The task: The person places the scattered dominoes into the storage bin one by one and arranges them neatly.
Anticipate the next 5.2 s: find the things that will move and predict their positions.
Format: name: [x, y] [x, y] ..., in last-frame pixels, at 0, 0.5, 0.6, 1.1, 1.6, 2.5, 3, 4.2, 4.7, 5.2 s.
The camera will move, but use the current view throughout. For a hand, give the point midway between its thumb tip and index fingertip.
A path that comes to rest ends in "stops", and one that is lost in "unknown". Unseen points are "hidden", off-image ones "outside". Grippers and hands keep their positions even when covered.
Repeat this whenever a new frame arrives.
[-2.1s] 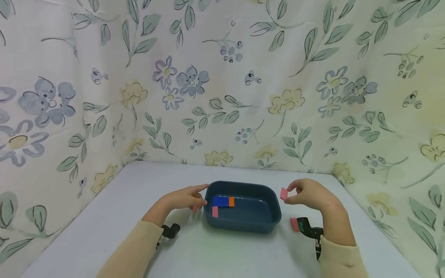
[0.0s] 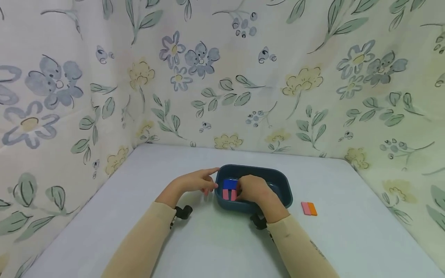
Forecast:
pink domino: [306, 208] [306, 208] [306, 208] [306, 208] [306, 208] [307, 204] [306, 204] [276, 179] [253, 190] [241, 195]
right hand: [236, 197] [232, 197] [231, 197] [234, 193] [276, 185] [311, 206] [309, 207] [277, 184] [252, 192] [240, 196]

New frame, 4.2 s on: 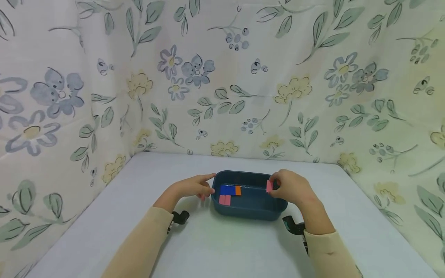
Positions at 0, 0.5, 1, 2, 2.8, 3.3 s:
pink domino: [269, 186] [247, 196] [236, 201] stops
right hand: [271, 190] [246, 199] [235, 203] [244, 190] [294, 198] [312, 212]

